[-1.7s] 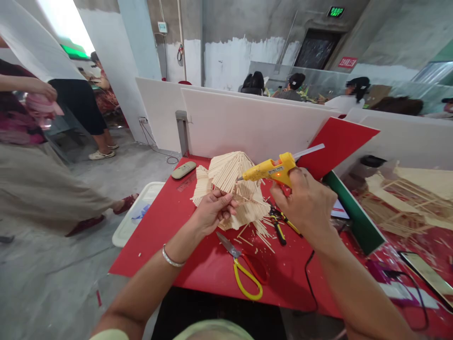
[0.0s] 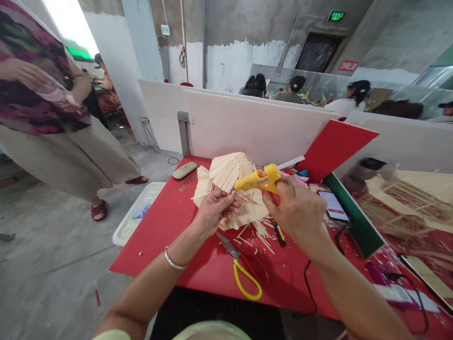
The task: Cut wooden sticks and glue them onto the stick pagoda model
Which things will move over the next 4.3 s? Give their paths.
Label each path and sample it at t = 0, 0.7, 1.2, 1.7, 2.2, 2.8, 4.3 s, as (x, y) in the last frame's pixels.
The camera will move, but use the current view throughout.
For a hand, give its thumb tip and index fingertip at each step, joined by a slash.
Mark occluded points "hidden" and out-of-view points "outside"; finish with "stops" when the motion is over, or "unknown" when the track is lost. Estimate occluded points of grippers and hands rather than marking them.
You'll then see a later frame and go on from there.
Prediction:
yellow hot glue gun: (263, 179) (267, 176) (277, 172) stops
right hand: (271, 191)/(275, 180) (275, 189)/(279, 178) (282, 186)/(288, 174) (281, 187)/(287, 174) (280, 186)/(287, 175) (282, 186)/(288, 172) (281, 188)/(287, 177)

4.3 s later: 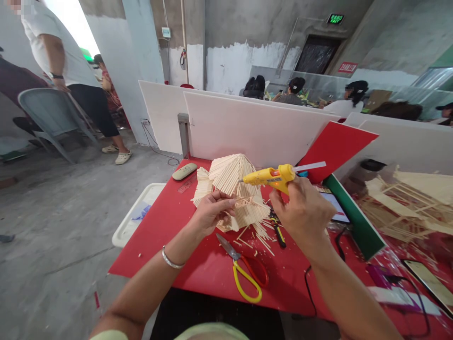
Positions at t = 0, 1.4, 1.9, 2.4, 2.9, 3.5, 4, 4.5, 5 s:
yellow hot glue gun: (277, 177) (275, 176) (275, 175) (276, 174) (315, 196) (319, 268) (328, 272) stops
short wooden stick: hidden hidden hidden hidden (251, 240) (280, 278) (280, 264) (274, 269) (276, 262)
left hand: (236, 201)/(231, 201) (232, 197)/(229, 201) (234, 199)/(229, 201) (223, 196)/(219, 209) (250, 240)/(251, 237) (283, 275)/(279, 277) (284, 271)/(275, 270) (279, 276)/(270, 272) (277, 269)/(274, 265)
right hand: (280, 190)/(286, 179) (279, 189)/(284, 178) (277, 188)/(285, 178) (277, 187)/(285, 181) (293, 213)/(317, 209) (324, 281)/(327, 277) (291, 270)/(281, 267) (282, 274)/(276, 276) (285, 263)/(278, 261)

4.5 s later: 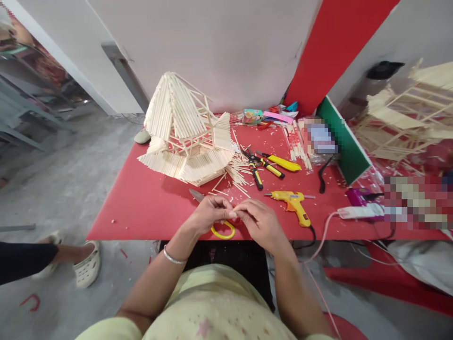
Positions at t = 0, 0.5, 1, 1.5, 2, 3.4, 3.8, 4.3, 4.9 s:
left hand: (237, 215)/(231, 214) (236, 209)/(237, 206) (230, 194)/(232, 205) (244, 184)/(246, 180) (241, 180)/(244, 178) (239, 176)/(238, 181) (238, 175)/(236, 179) (239, 177)/(238, 181) (241, 179)/(236, 180)
right hand: (239, 213)/(234, 216) (246, 202)/(241, 202) (251, 188)/(249, 187) (261, 170)/(264, 168) (244, 157)/(245, 159) (238, 170)/(237, 172) (257, 154)/(258, 161) (263, 161)/(263, 163) (266, 164)/(266, 155)

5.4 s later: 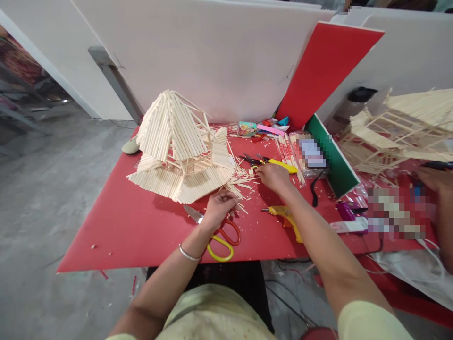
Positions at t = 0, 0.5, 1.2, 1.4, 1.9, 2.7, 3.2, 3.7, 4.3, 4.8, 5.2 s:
yellow hot glue gun: (285, 215) (285, 215) (285, 215) (285, 215) (285, 215) (283, 217) (272, 185) (239, 143) (283, 188) (288, 212) (286, 215)
short wooden stick: hidden hidden hidden (246, 175) (243, 212) (160, 169) (165, 165) (164, 162) (189, 219) (234, 210) hidden
left hand: (241, 199)/(236, 199) (239, 198)/(234, 196) (233, 197)/(233, 195) (235, 196)/(235, 195) (239, 221)/(238, 224) (160, 175)/(162, 176) (159, 166)/(161, 167) (157, 162)/(157, 165) (186, 224)/(188, 227) (232, 212)/(234, 215) (233, 206)/(232, 210)

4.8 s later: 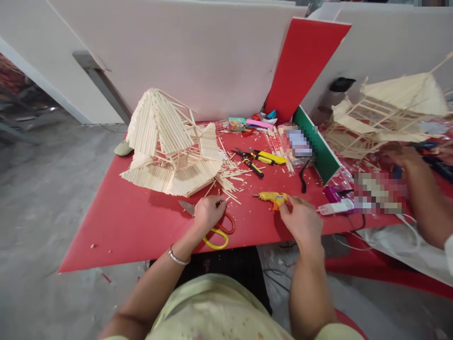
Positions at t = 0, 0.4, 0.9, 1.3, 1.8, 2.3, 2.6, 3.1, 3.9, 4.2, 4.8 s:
short wooden stick: hidden hidden hidden (238, 161) (211, 215) (194, 227) (204, 224) (217, 207) (210, 207) (199, 212) (205, 235)
left hand: (225, 202)/(226, 205) (225, 197)/(225, 202) (224, 195)/(227, 196) (223, 194)/(226, 191) (210, 221)/(215, 223) (192, 233)/(198, 236) (202, 232)/(208, 233) (218, 211)/(221, 216) (210, 214)/(212, 218) (201, 219)/(202, 223) (209, 237)/(209, 247)
right hand: (283, 203)/(284, 198) (248, 176)/(248, 177) (242, 167)/(241, 170) (241, 162)/(242, 166) (220, 217)/(212, 213) (222, 226)/(221, 218) (250, 200)/(250, 194) (270, 160)/(269, 155) (271, 161)/(268, 152) (236, 189)/(227, 183) (229, 212)/(226, 214)

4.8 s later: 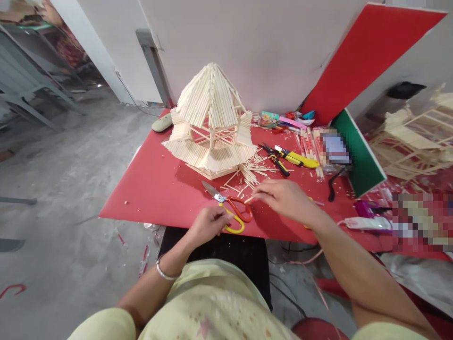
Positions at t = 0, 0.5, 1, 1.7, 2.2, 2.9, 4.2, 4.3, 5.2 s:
short wooden stick: (229, 213) (228, 202) (227, 188) (198, 122) (201, 117) (201, 113) (201, 119) (198, 134) hidden
left hand: (234, 215)/(230, 225) (224, 191)/(226, 192) (226, 187)/(225, 191) (201, 127)/(206, 130) (204, 124)/(204, 134) (202, 118)/(202, 128) (198, 127)/(200, 132) (197, 145)/(199, 150) (230, 191)/(231, 190)
right hand: (258, 196)/(254, 198) (248, 186)/(249, 188) (233, 187)/(228, 190) (209, 127)/(202, 119) (214, 124)/(204, 113) (216, 122)/(203, 109) (221, 129)/(203, 109) (231, 137)/(214, 117) (261, 186)/(259, 188)

